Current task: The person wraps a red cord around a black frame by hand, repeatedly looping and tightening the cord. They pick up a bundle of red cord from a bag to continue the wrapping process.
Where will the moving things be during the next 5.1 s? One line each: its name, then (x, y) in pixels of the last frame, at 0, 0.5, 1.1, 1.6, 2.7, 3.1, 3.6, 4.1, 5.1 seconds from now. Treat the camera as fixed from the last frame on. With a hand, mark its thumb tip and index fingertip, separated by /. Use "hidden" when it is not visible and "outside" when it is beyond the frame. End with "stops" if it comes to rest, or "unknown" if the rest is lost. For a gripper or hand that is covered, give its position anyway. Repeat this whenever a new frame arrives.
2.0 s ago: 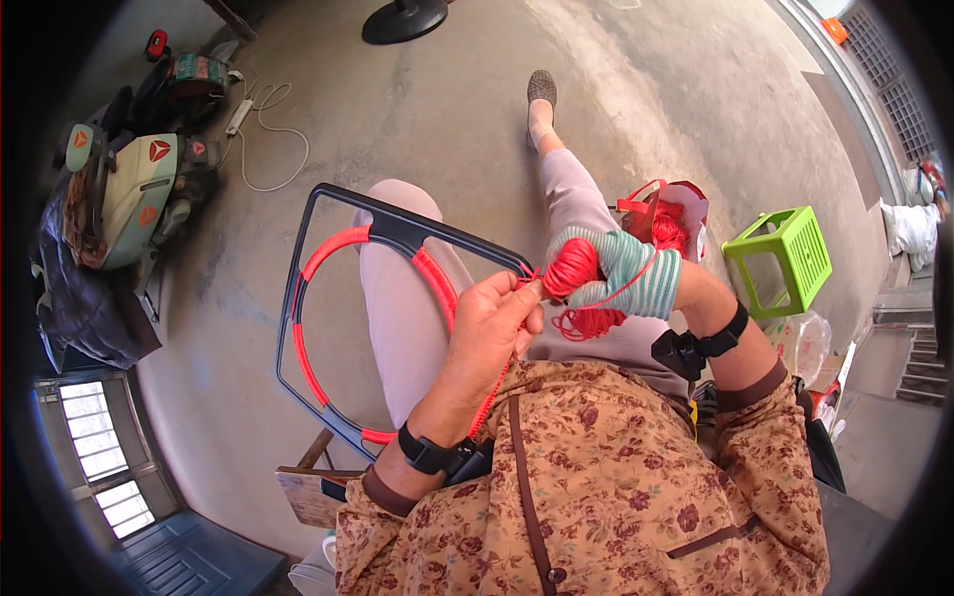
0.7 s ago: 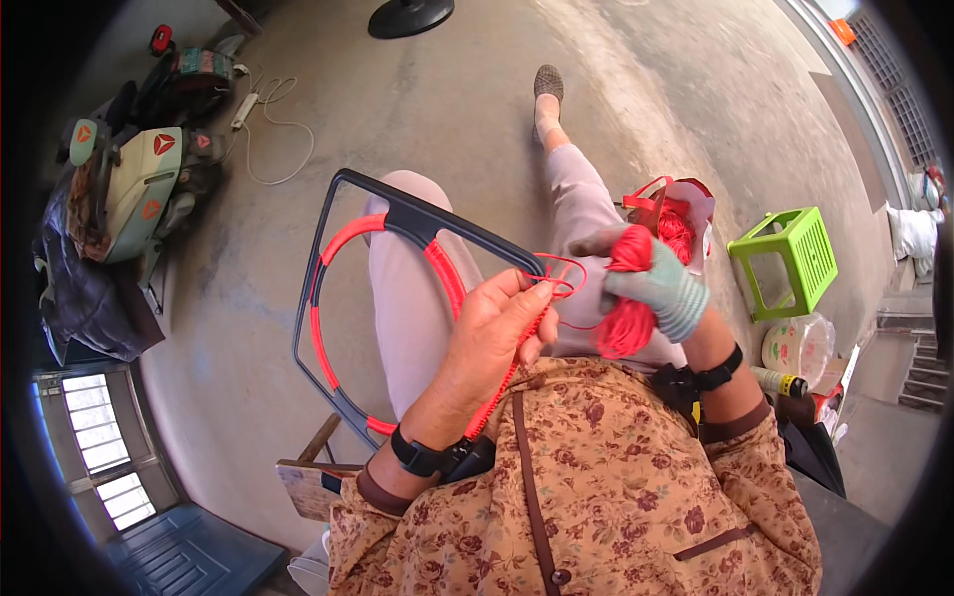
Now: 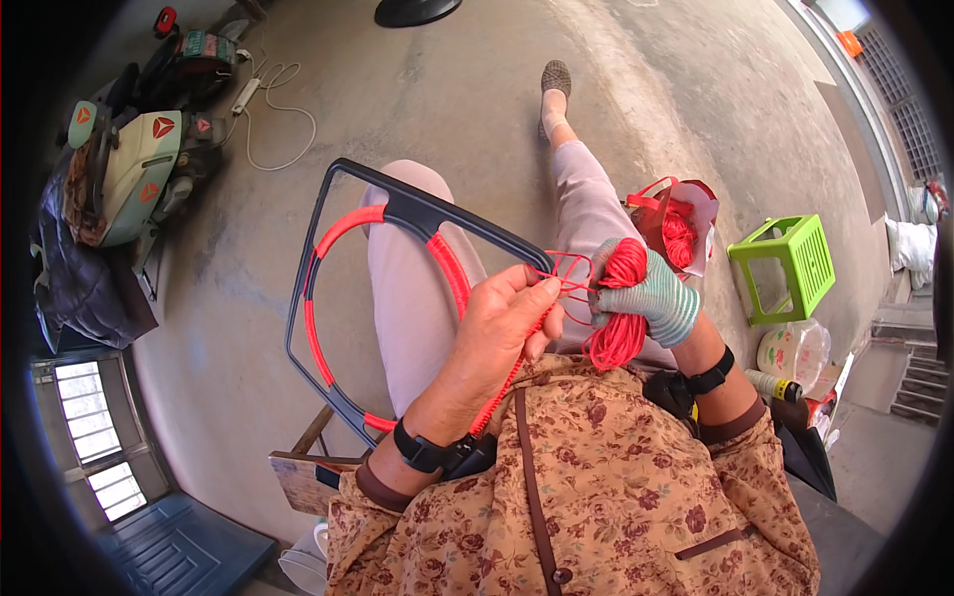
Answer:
bundle of red cord: (620, 304) (626, 307) (596, 284) (603, 285) (600, 264) (599, 283) (613, 311) (658, 299) (621, 296)
right hand: (595, 301)/(593, 285) (599, 302)/(602, 289) (571, 290)/(577, 263) (573, 283)/(586, 262) (574, 269)/(582, 238) (565, 272)/(569, 249) (581, 308)/(587, 304) (631, 297)/(639, 286) (604, 284)/(595, 279)

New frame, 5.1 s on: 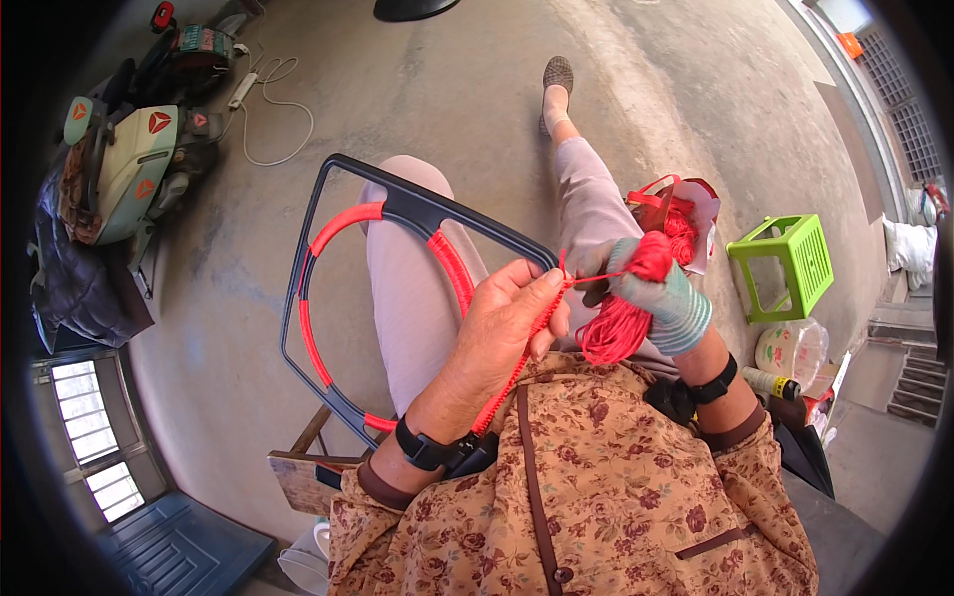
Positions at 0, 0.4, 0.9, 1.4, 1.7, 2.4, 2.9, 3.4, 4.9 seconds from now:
bundle of red cord: (630, 295) (642, 283) (659, 280) (654, 286) (654, 289) (643, 218) (483, 223) (491, 234) (625, 277)
left hand: (556, 271)/(561, 288) (552, 271)/(562, 283) (554, 271)/(567, 286) (578, 279)/(577, 283) (567, 277)/(570, 286) (567, 284)/(549, 278) (506, 245)/(486, 216) (526, 259)/(471, 205) (569, 274)/(576, 291)
right hand: (615, 283)/(605, 278) (665, 230)/(643, 246) (680, 221)/(665, 253) (657, 241)/(655, 264) (648, 250)/(653, 270) (638, 211)/(646, 189) (559, 268)/(534, 246) (523, 298)/(498, 261) (601, 265)/(594, 264)

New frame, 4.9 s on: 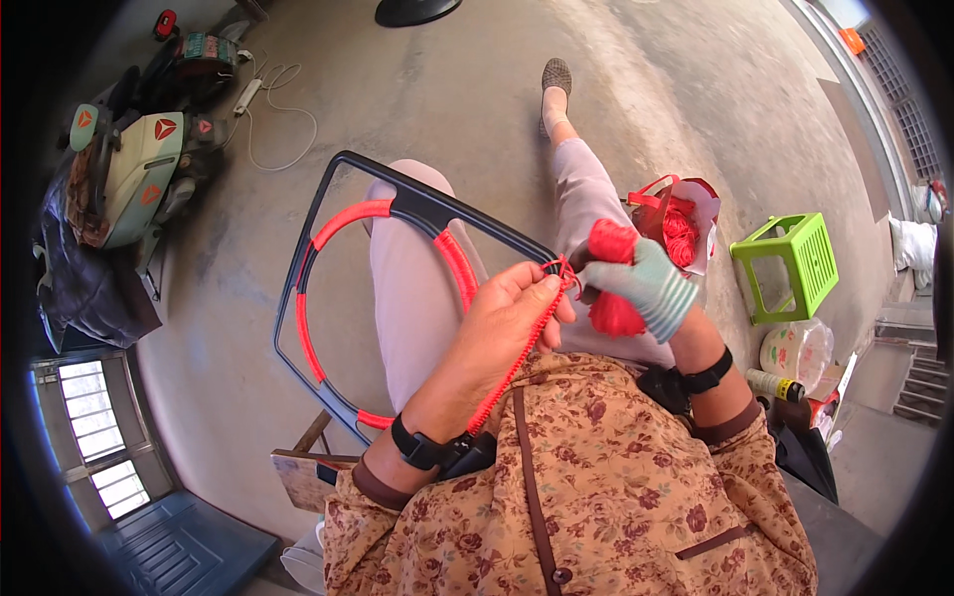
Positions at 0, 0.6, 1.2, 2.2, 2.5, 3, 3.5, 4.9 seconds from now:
bundle of red cord: (614, 277) (603, 271) (605, 318) (614, 301) (643, 283) (648, 276) (641, 279) (622, 301)
left hand: (555, 275)/(564, 292) (552, 274)/(560, 289) (544, 270)/(556, 283) (559, 273)/(557, 285) (546, 261)/(552, 285) (541, 259)/(557, 278) (542, 264)/(557, 281) (544, 270)/(554, 284)
right hand: (589, 265)/(584, 264) (564, 283)/(570, 271) (574, 320)/(564, 310) (560, 316)/(567, 304) (610, 275)/(606, 273) (630, 251)/(623, 245) (615, 266)/(602, 244) (596, 301)/(586, 273)

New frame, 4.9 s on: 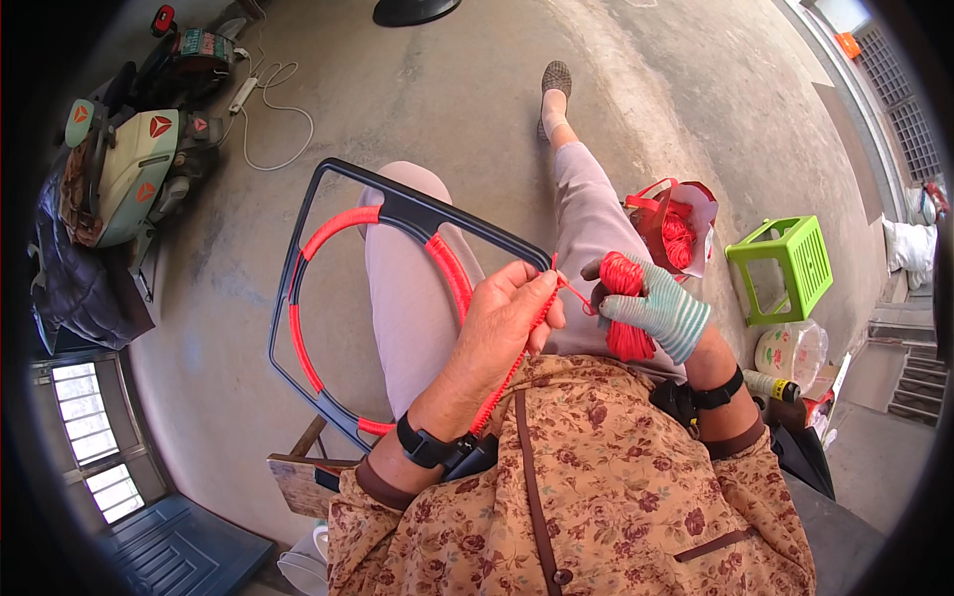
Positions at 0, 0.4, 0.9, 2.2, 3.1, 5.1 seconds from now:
right hand: (601, 304)/(590, 276) (596, 316)/(588, 284) (590, 331)/(587, 295) (606, 274)/(601, 253) (588, 322)/(587, 287) (585, 326)/(585, 295)

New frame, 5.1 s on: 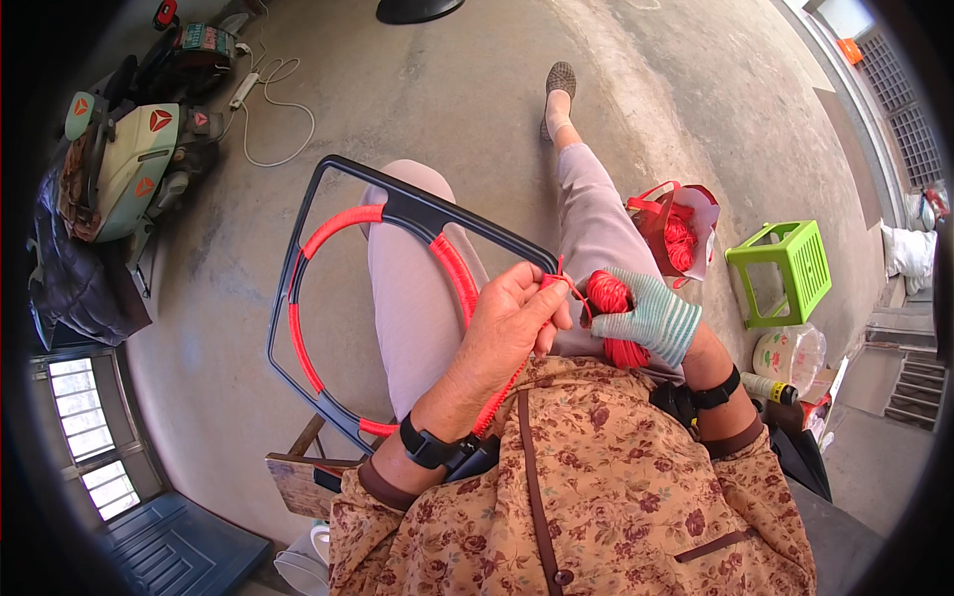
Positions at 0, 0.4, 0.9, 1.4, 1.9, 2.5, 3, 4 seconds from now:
black frame wrapped with red cord: (404, 307) (404, 307) (411, 308) (414, 308) (413, 305) (444, 296) (444, 292) (402, 301)
bundle of red cord: (616, 314) (614, 313) (655, 284) (575, 349) (775, 261) (816, 283) (579, 324) (676, 259)
left hand: (562, 280)/(566, 289) (561, 279)/(567, 288) (561, 287)/(540, 289) (530, 268)/(526, 265) (556, 292)/(545, 274) (571, 280)/(558, 264) (557, 270)/(550, 259) (557, 289)/(541, 276)
right hand: (590, 327)/(589, 297) (590, 322)/(587, 291) (649, 243)/(616, 249) (573, 374)/(577, 343) (802, 235)/(777, 223) (833, 270)/(820, 263) (562, 313)/(556, 276) (685, 268)/(689, 259)

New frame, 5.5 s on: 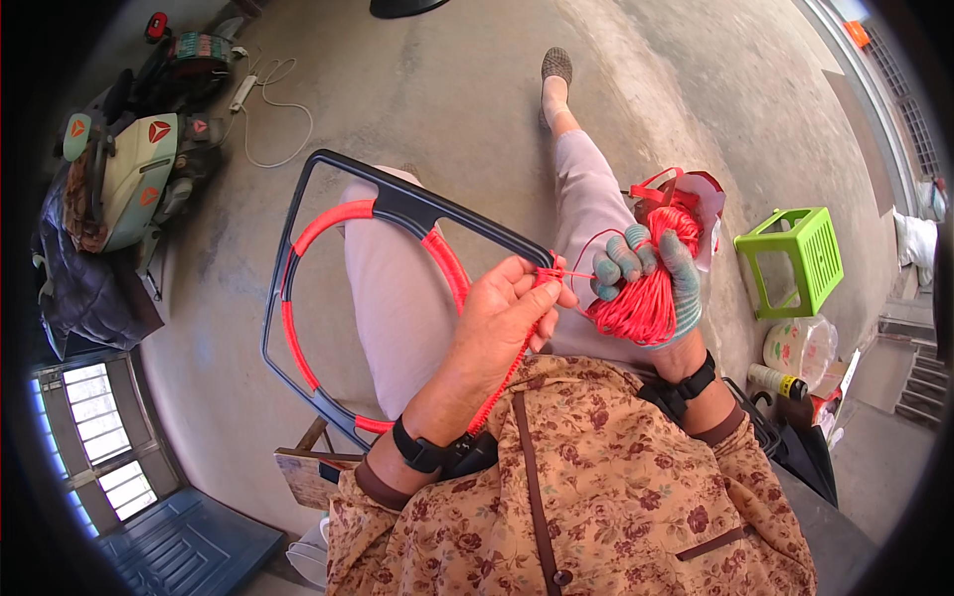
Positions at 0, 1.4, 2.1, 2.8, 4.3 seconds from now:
bundle of red cord: (650, 283) (597, 284) (596, 284) (588, 263) (493, 279)
left hand: (557, 283)/(563, 265) (553, 297)/(531, 272) (539, 262)/(552, 286) (541, 268)/(549, 291) (461, 246)/(468, 228)
right hand: (674, 228)/(656, 269) (558, 295)/(567, 272) (579, 285)/(555, 246) (556, 273)/(554, 248) (526, 258)/(502, 212)

